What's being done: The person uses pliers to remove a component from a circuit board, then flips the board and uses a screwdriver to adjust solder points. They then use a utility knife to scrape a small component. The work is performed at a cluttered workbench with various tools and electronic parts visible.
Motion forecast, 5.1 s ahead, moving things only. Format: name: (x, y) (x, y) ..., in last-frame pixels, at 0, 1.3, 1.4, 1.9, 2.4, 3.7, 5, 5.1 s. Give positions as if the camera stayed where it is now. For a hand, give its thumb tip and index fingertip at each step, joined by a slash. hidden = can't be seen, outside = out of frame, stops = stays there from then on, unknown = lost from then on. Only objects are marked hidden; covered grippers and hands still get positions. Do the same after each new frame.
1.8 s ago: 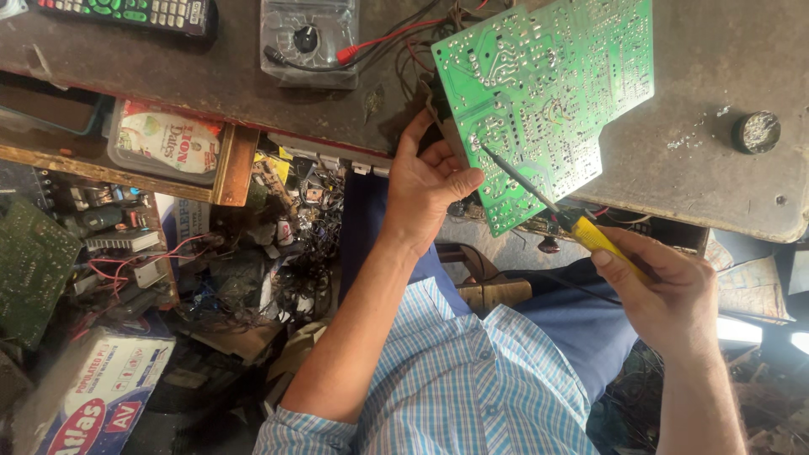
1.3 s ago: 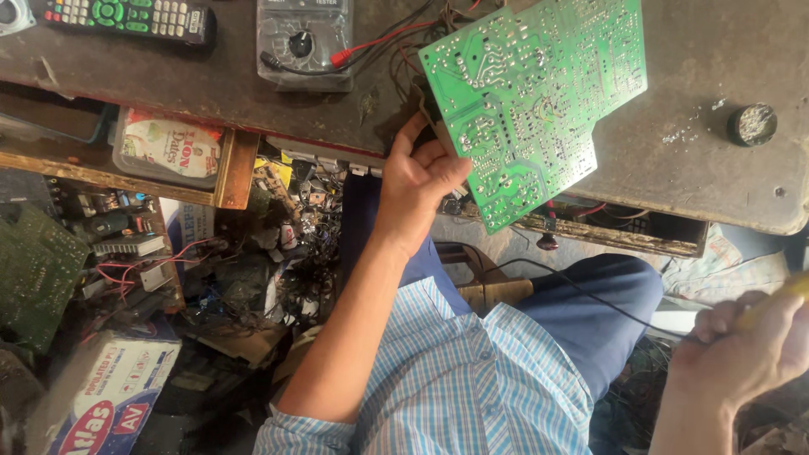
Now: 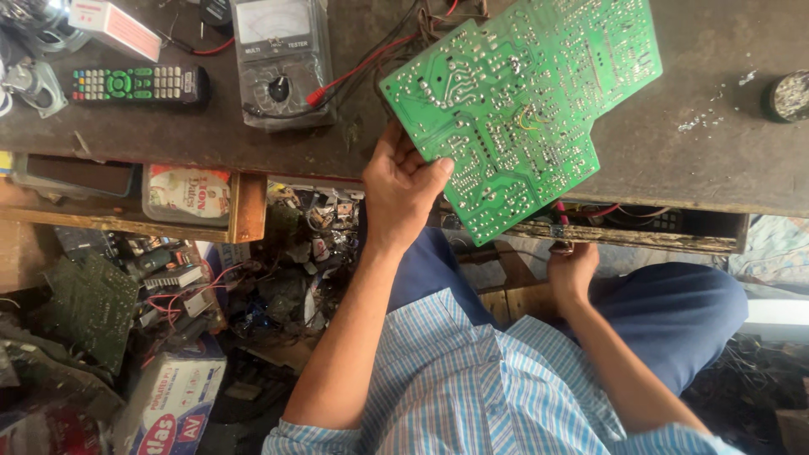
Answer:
green circuit board: (516, 111) (495, 133) (495, 138) (483, 137) (504, 132) (526, 85) (515, 100) (512, 107)
wooden drawer full of tools and wires: (600, 230) (570, 242) (571, 243) (572, 265) stops
red-handled screwdriver: hidden hidden hidden (589, 291) (603, 294) (531, 161) (699, 306) (653, 300)
left hand: (447, 161)/(419, 106) (430, 185)/(411, 139) (433, 183)/(419, 144) (437, 178)/(422, 138) (420, 175)/(422, 147) (422, 146)/(419, 120) (443, 213)/(409, 167) (457, 223)/(418, 170)
right hand: (557, 224)/(561, 211) (531, 291)/(533, 269) (537, 295)/(539, 273) (611, 369)/(606, 353) (626, 305)/(618, 274) (489, 156)/(531, 136) (708, 306)/(710, 295) (678, 319)/(671, 297)

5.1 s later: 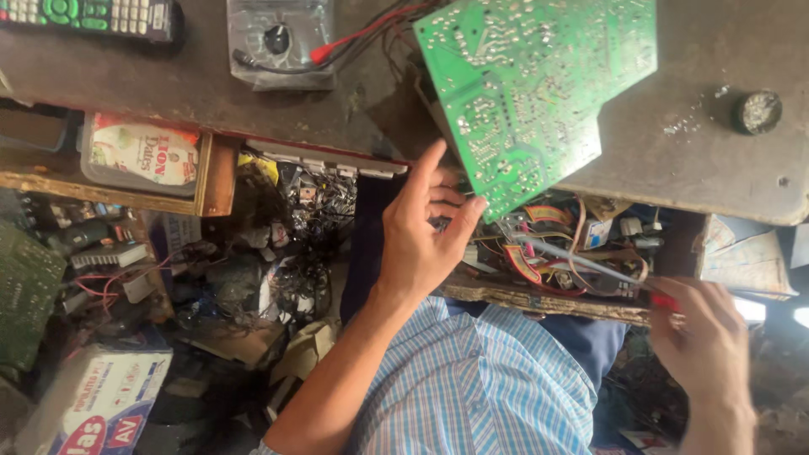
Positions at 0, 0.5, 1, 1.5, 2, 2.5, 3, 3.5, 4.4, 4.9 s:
green circuit board: (533, 88) (508, 88) (553, 37) (533, 42) (436, 97) stops
red-handled screwdriver: (638, 287) (561, 314) stops
small black three-legged transistor: hidden hidden (445, 72) (439, 95) (508, 178) (561, 162) stops
left hand: (479, 201)/(440, 143) (462, 160)/(449, 124) (443, 57)/(438, 21) (451, 88)/(432, 86) (541, 161)/(529, 144) (602, 179)/(566, 187) (486, 242)/(471, 249) (473, 294)/(458, 291) (495, 316)/(500, 309) (513, 265)/(504, 244)
right hand: (661, 305)/(657, 284) (532, 264)/(563, 230) (541, 116)/(565, 96) (499, 100)/(522, 77) (492, 225)/(495, 205) (651, 260)/(658, 260) (680, 264)/(653, 276) (680, 301)/(650, 315) (589, 326)/(586, 314) (541, 276)/(539, 266)

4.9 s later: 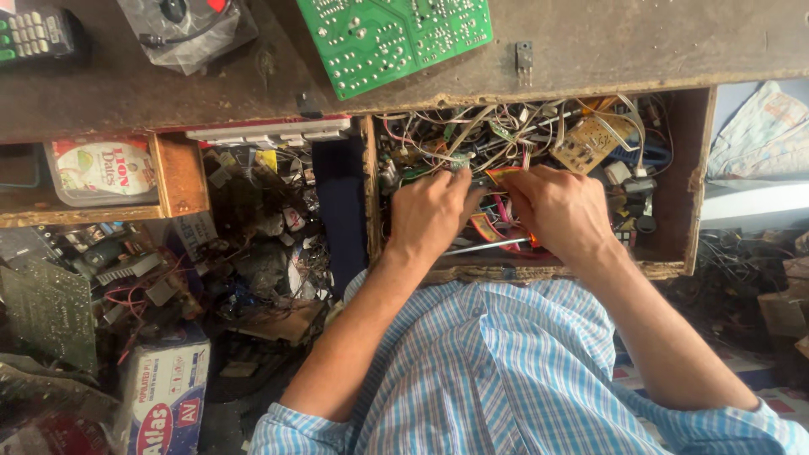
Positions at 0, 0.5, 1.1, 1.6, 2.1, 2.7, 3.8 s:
grey folding utility knife: hidden hidden hidden (583, 155) (561, 143) (629, 59) (572, 43)
left hand: (480, 188)/(466, 168) (470, 177)/(456, 167) (461, 186)/(464, 163) (506, 143)/(500, 130) (538, 145)/(538, 144) (510, 75)/(510, 69) (517, 69)/(509, 34)
right hand: (512, 193)/(509, 183) (514, 192)/(517, 168) (516, 197)/(518, 189) (614, 128)/(626, 107) (583, 149)/(579, 138) (664, 137)/(660, 140) outside

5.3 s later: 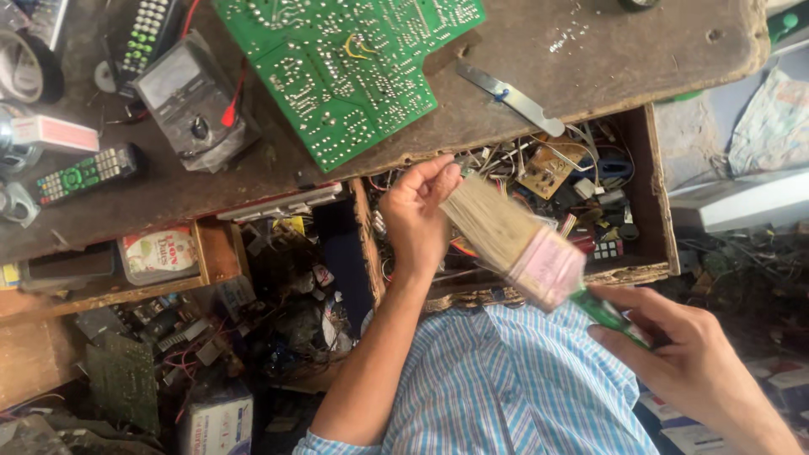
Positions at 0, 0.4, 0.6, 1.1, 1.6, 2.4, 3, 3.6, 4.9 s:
small black three-legged transistor: (461, 164) (467, 184) (450, 171) (478, 192) (468, 186) (449, 179) (466, 125) (469, 118) (469, 118)
grey folding utility knife: (508, 96) (508, 96) (508, 96) (508, 96) (508, 96) (508, 96) (508, 96) (539, 83) (484, 175)
green-handled paintbrush: (546, 268) (586, 227) (584, 250) (614, 186) outside outside hidden hidden hidden
left hand: (453, 170)/(452, 159) (457, 196)/(458, 187) (443, 194)/(444, 178) (465, 199)/(464, 186) (454, 186)/(457, 182) (442, 183)/(438, 171) (466, 120)/(446, 99) (444, 190)/(441, 175) (485, 187)/(479, 139)
right hand: (609, 333)/(609, 285) (621, 316)/(630, 268) (633, 319)/(639, 266) (638, 279)/(650, 233) (772, 357)/(794, 346) (765, 419)/(798, 421) (747, 310)/(780, 303) (564, 120)/(567, 110) (496, 178)/(491, 172)

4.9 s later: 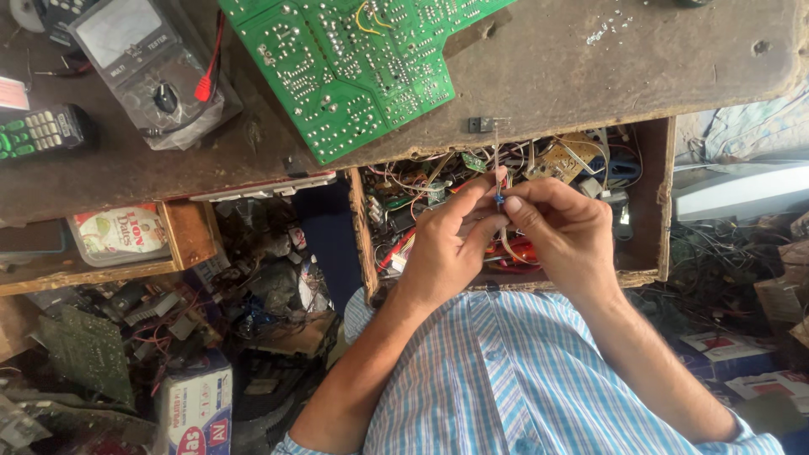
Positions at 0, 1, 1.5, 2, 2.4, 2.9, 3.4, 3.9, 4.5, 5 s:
small black three-legged transistor: (483, 124) (483, 124) (483, 124) (496, 138) (506, 149) (508, 153) (517, 154) (519, 152) (523, 141) (524, 136)
grey folding utility knife: (499, 200) (458, 188) (568, 195) (623, 215) (608, 194) (581, 185) (566, 141) (584, 130) (546, 149) (560, 150)
left hand: (501, 217)/(501, 168) (471, 219)/(466, 171) (564, 219)/(562, 189) (501, 130)/(493, 111) (499, 139)/(515, 148) (501, 152)/(518, 152) (522, 171)/(514, 148) (519, 154)/(520, 157) (520, 143)/(525, 156) (526, 142)/(530, 160)
right hand: (510, 204)/(506, 196) (736, 176)/(744, 163) (564, 187)/(540, 190) (639, 211)/(610, 208) (615, 205)/(598, 207) (581, 195)/(573, 196) (539, 145)/(559, 132) (594, 138)/(591, 140) (553, 157)/(558, 137) (570, 152)/(574, 147)

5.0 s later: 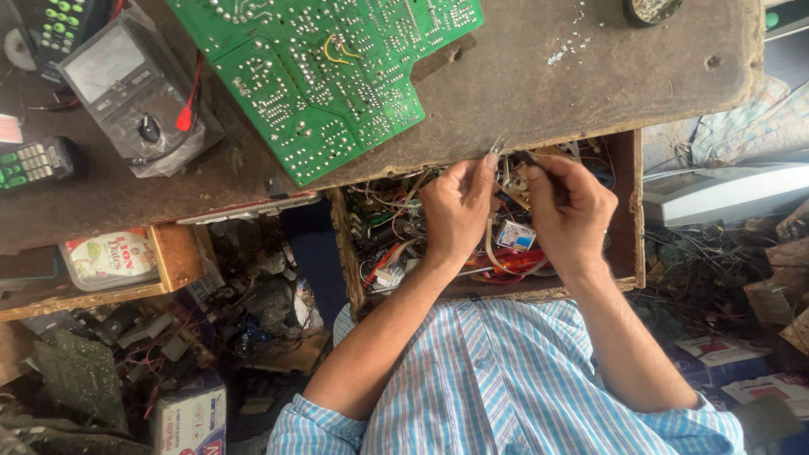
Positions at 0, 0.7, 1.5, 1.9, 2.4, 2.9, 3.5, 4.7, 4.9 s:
grey folding utility knife: (531, 164) (534, 148) (509, 165) (513, 147) (507, 154) (503, 161) (505, 149) (505, 164) (504, 161)
left hand: (492, 160)/(499, 176) (488, 158)/(493, 181) (479, 163)/(484, 188) stops
right hand: (535, 168)/(540, 163) (536, 153)/(539, 150) (507, 169)/(512, 159) (520, 154)/(523, 148) (514, 157)/(520, 154) (505, 164)/(509, 155) (512, 152)/(513, 144) (508, 168)/(512, 162) (510, 164)/(512, 158)

